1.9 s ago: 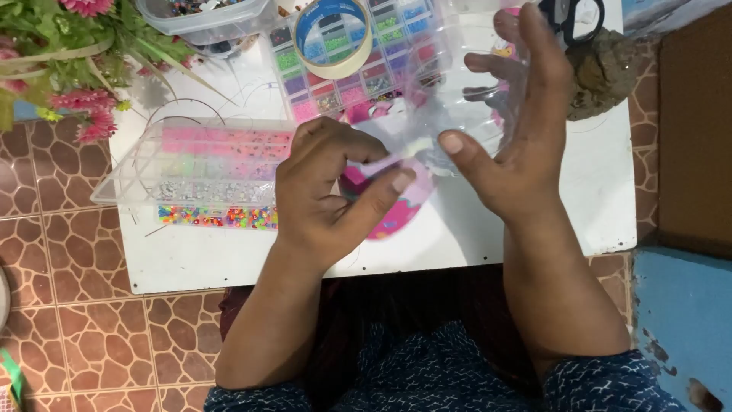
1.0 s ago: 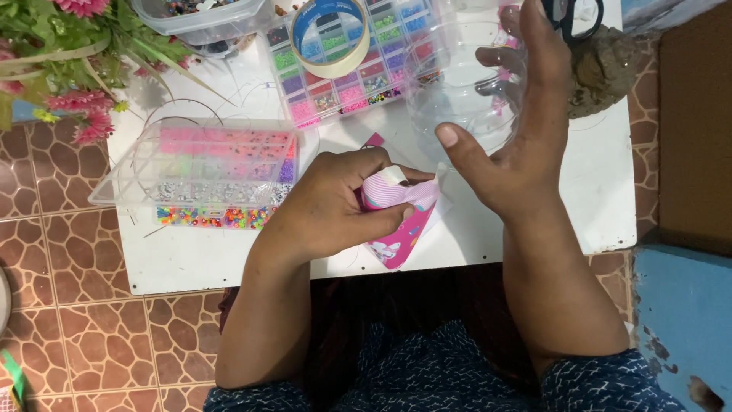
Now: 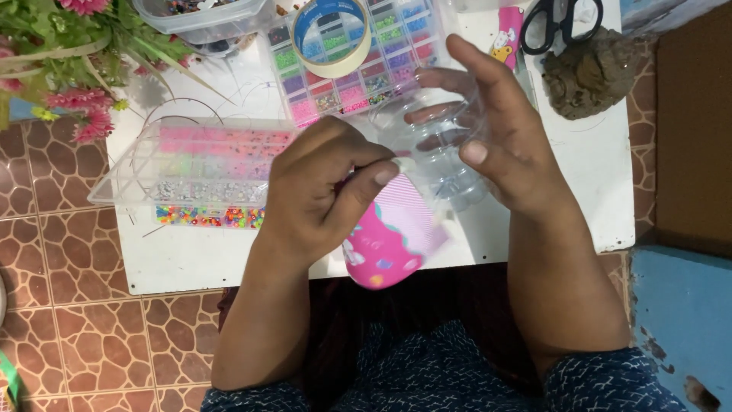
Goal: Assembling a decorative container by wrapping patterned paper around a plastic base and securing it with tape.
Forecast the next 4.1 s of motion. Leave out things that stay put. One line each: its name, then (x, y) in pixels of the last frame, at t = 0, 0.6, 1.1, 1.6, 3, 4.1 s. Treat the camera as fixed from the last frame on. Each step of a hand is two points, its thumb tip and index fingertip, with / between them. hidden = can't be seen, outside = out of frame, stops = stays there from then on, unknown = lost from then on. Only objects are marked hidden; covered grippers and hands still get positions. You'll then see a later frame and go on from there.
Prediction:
clear cut plastic bottle base: (440, 143) (431, 146) (441, 120) (416, 137) stops
pink patterned paper sheet: (389, 232) (384, 232) (387, 240) (387, 223) stops
left hand: (388, 164)/(391, 172) (397, 162)/(383, 161) (390, 180)/(378, 182) (395, 162)/(379, 164) (398, 157)/(379, 151) (403, 155)/(390, 143)
right hand: (464, 148)/(454, 47) (462, 154)/(447, 49) (468, 123)/(495, 23) (433, 157)/(438, 53) (439, 166)/(444, 55) (436, 174)/(438, 59)

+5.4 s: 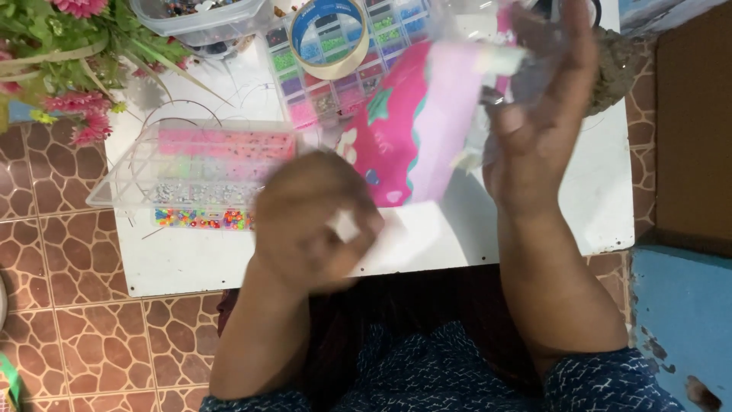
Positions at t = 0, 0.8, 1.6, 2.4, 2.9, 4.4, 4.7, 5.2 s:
clear cut plastic bottle base: (509, 86) (533, 81) (525, 97) (526, 97) (525, 98) (541, 84) (509, 92) (508, 95)
pink patterned paper sheet: (414, 124) (416, 98) (416, 93) (417, 96) (416, 100) (419, 102) (401, 91) (402, 88)
left hand: (378, 212)/(372, 229) (399, 162)/(388, 134) (400, 147)/(369, 102) (400, 151)/(374, 107) (403, 157)/(373, 113) (457, 390)/(470, 361) (429, 176)/(425, 176) (436, 157)/(430, 164)
right hand: (497, 103)/(577, 1) (507, 107)/(629, 9) (527, 113)/(597, 7) (537, 116)/(594, 4) (531, 115)/(600, 9) (559, 100)/(618, 3) (508, 123)/(578, 9) (507, 125)/(580, 10)

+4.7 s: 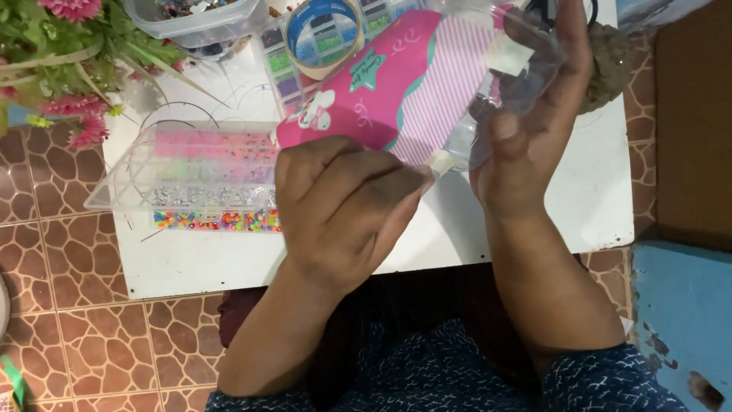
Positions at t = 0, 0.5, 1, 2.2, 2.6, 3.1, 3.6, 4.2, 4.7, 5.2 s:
clear cut plastic bottle base: (503, 92) (502, 94) (503, 90) (463, 149) (458, 160) (427, 169) hidden hidden hidden (460, 182)
pink patterned paper sheet: (395, 92) (396, 89) (391, 86) (434, 236) (449, 247) (509, 247) (429, 94) (417, 79) (417, 103) (465, 160)
left hand: (423, 176)/(419, 176) (431, 156)/(425, 164) (436, 174)/(452, 163) (386, 200)/(377, 140) (385, 208)/(356, 188) (401, 225)/(393, 193) (335, 143)/(314, 148) (328, 148)/(313, 114) (308, 139)/(328, 118) (384, 237)/(388, 246)
right hand: (503, 123)/(572, 7) (502, 125)/(574, 8) (497, 119)/(578, 13) (561, 190)/(466, 68) (561, 181)/(436, 82) (542, 119)/(401, 103) (603, 118)/(643, 36) (452, 129)/(464, 97) (462, 137)/(475, 114) (516, 74)/(492, 34)

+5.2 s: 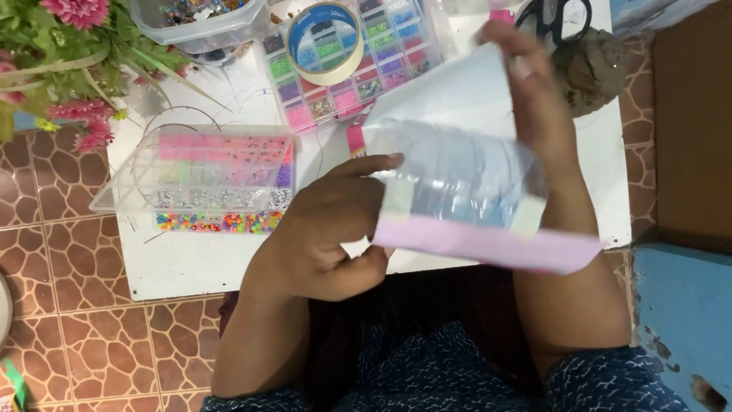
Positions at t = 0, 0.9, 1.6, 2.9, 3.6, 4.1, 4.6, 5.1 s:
clear cut plastic bottle base: (457, 181) (454, 186) (430, 185) hidden hidden hidden hidden hidden
pink patterned paper sheet: (463, 160) (482, 137) (448, 182) (415, 120) (424, 115) (421, 123) (412, 124) (400, 134)
left hand: (384, 236)/(388, 245) (383, 236)/(381, 243) (395, 170)/(417, 179) (349, 157)/(362, 152) (379, 162)/(376, 155) (386, 176)/(380, 163) (391, 170)/(385, 161) (400, 175)/(381, 118)
right hand: (512, 76)/(489, 38) (576, 72)/(597, 30) (515, 181)/(484, 204) (452, 141)/(454, 132) (462, 144)/(463, 134) (456, 151)/(458, 145) (427, 171)/(439, 124) (419, 150)/(414, 139)

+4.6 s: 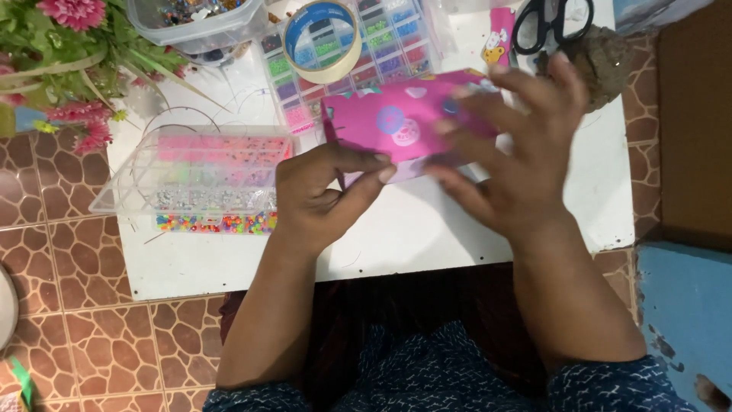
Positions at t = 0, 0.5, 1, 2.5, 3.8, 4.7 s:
pink patterned paper sheet: (409, 124) (398, 133) (390, 131) (415, 114) (418, 111) (407, 116)
left hand: (388, 171)/(382, 161) (397, 175)/(378, 117) (384, 170)/(376, 157) (381, 160)/(364, 159) (383, 168)/(362, 154) (392, 170)/(374, 161)
right hand: (425, 172)/(437, 124) (417, 150)/(411, 138) (409, 156)/(402, 142) (460, 140)/(463, 118) (466, 136)/(466, 120) (391, 175)/(387, 139)

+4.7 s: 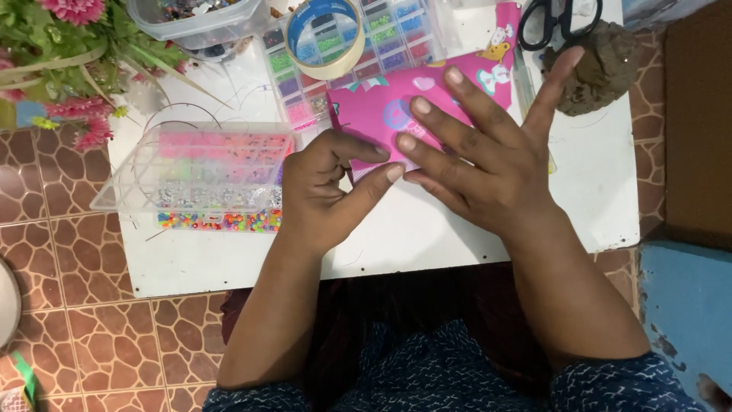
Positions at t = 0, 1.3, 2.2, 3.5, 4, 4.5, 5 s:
clear cut plastic bottle base: hidden hidden (422, 163) hidden (483, 63) (433, 131) (425, 131)
pink patterned paper sheet: (412, 112) (413, 112) (423, 124) (475, 146) (456, 146) (432, 144) (425, 135)
left hand: (396, 168)/(378, 158) (393, 157)/(317, 84) (422, 194)/(509, 206) unknown
right hand: (395, 172)/(391, 136) (408, 148)/(407, 156) (452, 194)/(434, 107) (536, 163)/(455, 85) (495, 174)/(437, 100) (419, 202)/(438, 106) (404, 193)/(465, 78)

